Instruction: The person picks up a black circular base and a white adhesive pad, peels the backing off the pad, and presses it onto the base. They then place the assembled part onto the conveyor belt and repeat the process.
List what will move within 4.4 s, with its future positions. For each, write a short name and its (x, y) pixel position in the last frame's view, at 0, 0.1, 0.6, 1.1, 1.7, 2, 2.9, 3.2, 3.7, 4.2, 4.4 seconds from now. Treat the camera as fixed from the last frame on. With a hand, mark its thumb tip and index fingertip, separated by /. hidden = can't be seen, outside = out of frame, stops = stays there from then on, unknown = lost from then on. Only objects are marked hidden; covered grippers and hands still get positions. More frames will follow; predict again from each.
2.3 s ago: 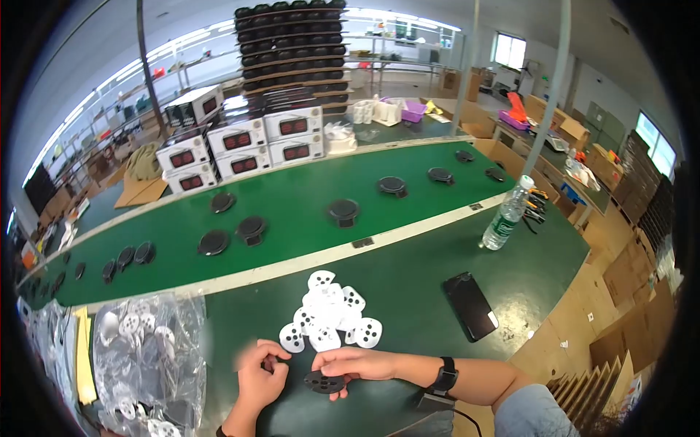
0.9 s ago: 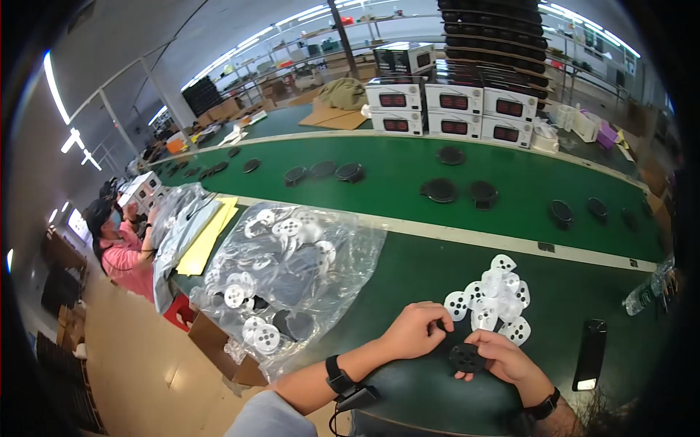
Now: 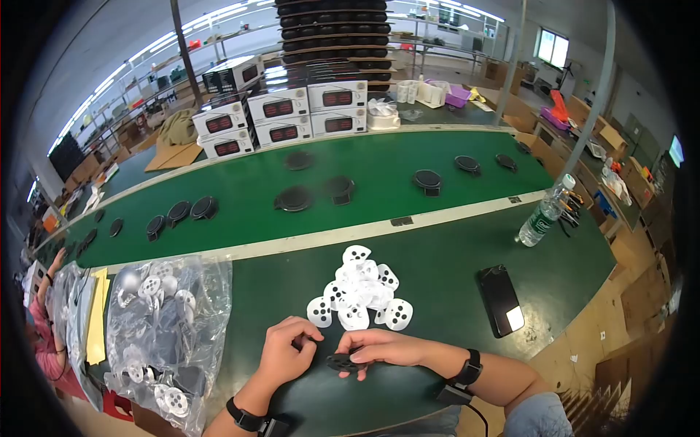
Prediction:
black round plastic base with holes: (346, 363) (347, 364) (347, 367) (347, 366) (347, 366) (347, 366) (342, 359) (338, 349) stops
left hand: (310, 339)/(316, 337) (310, 340)/(318, 337) (311, 340)/(316, 337) (314, 342)/(320, 339) (313, 346)/(318, 342) (312, 346)/(318, 342) (321, 343)/(324, 335) (319, 342)/(324, 332) (327, 353)/(323, 343) (337, 361)/(334, 357) (332, 360)/(332, 358)
right hand: (351, 357)/(345, 360) (351, 358)/(346, 362) (351, 357)/(348, 365) (352, 356)/(346, 363) (353, 355)/(344, 360) (354, 355)/(344, 360) (351, 343)/(343, 356) (353, 334)/(341, 344) (349, 346)/(338, 342) (343, 357)/(338, 345) (344, 356)/(339, 346)

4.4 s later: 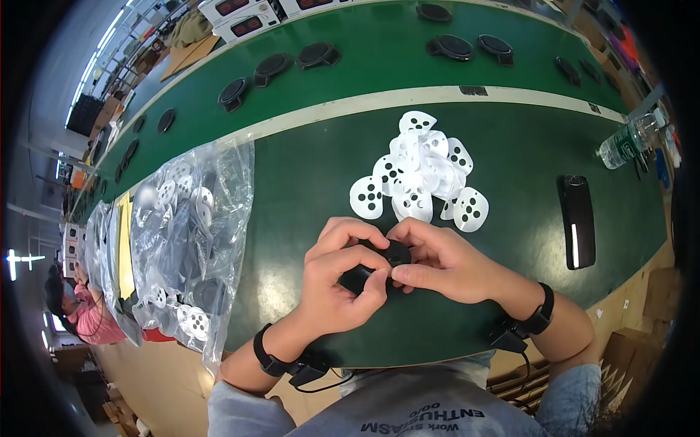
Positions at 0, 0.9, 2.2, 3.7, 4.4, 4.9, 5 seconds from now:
left hand: (379, 275)/(380, 272) (381, 282)/(382, 275) (384, 274)/(384, 271) (393, 283)/(394, 280) (391, 284)/(393, 283) (393, 287)/(389, 285) (393, 289)/(388, 286)
right hand: (397, 272)/(391, 252) (397, 276)/(391, 251) (402, 270)/(419, 269) (404, 280)/(419, 277) (403, 281)/(417, 277) stops

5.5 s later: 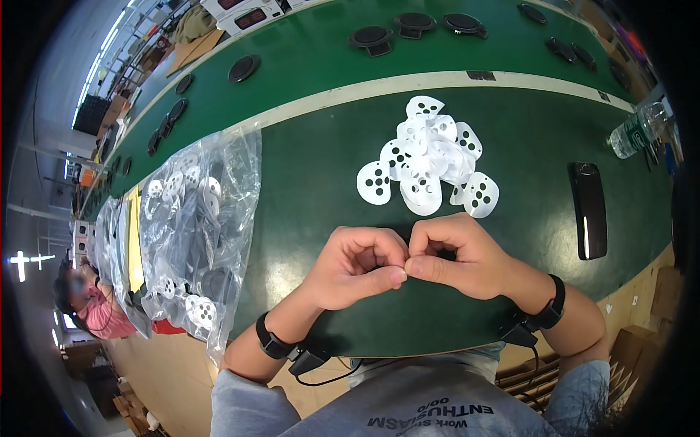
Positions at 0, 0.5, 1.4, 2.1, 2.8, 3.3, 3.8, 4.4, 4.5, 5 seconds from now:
left hand: (400, 276)/(397, 272) (400, 272)/(397, 271) (399, 270)/(397, 270) (399, 267)/(398, 267) (398, 265)/(392, 267) (396, 267)/(395, 267) (396, 276)/(395, 269) (398, 277)/(397, 268) (398, 277)/(395, 267) (353, 215)/(350, 205)
right hand: (409, 268)/(425, 269) (407, 268)/(424, 268) (408, 265)/(423, 269) (408, 264)/(420, 272) (406, 268)/(420, 269) (406, 269)/(420, 271) (406, 266)/(420, 273) (407, 271)/(418, 272) (406, 265)/(420, 272) (407, 271)/(405, 246)

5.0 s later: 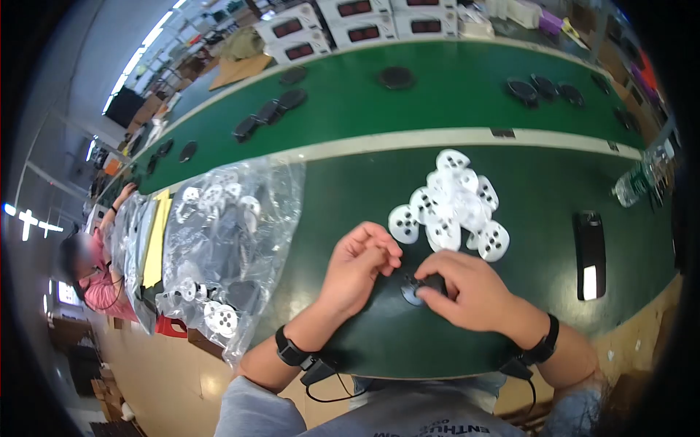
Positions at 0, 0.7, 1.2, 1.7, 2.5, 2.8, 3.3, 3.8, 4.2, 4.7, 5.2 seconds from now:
black round plastic base with holes: (422, 288) (420, 310) (417, 309) (421, 309) (413, 294) (413, 298) (411, 304) (412, 308) (414, 302) (417, 294) (417, 293)
left hand: (387, 248)/(386, 239) (379, 232)/(378, 222) (377, 226)/(382, 230) (374, 225)/(383, 232) (389, 244)/(393, 231) (393, 250)/(394, 237) (398, 257)/(393, 246) (389, 260)/(388, 243) (393, 264)/(392, 248) (391, 267)/(384, 248) (391, 275)/(389, 244)
right hand: (427, 298)/(427, 277) (415, 326)/(407, 283) (413, 335)/(405, 287) (417, 328)/(408, 287) (415, 311)/(415, 272) (419, 308)/(415, 271) (413, 318)/(413, 277) (414, 332)/(414, 287) (415, 325)/(418, 282) (418, 316)/(426, 275) (418, 314)/(426, 272)

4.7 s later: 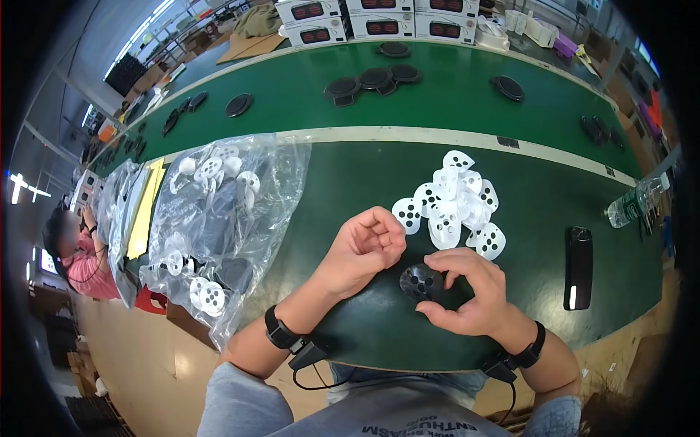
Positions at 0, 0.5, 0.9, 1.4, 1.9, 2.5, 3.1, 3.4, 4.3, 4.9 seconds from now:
black round plastic base with holes: (422, 283) (422, 282) (437, 268) (432, 261) (426, 268) (428, 277) (432, 263) stops
left hand: (397, 254)/(393, 235) (399, 261)/(400, 231) (410, 239)/(437, 253) (409, 243)/(435, 245) (428, 267)/(432, 275) (422, 253)/(425, 244) (377, 214)/(383, 196) (374, 209)/(378, 198) (384, 202)/(384, 197) (394, 203)/(393, 197)
right hand: (420, 305)/(434, 265) (420, 304)/(433, 262) (440, 294)/(456, 254) (438, 281)/(450, 221) (451, 241)/(430, 251) (440, 259)/(413, 263) (437, 244)/(409, 261) (450, 235)/(412, 247) (453, 245)/(418, 259) (458, 244)/(422, 260)

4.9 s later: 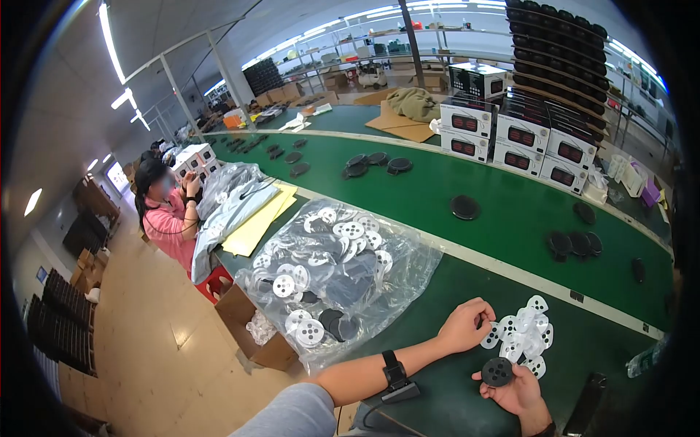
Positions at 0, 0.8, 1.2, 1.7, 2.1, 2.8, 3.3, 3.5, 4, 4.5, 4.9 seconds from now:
left hand: (488, 323)/(489, 319) (491, 339)/(493, 333) (487, 338)/(492, 332) (485, 340)/(490, 339) stops

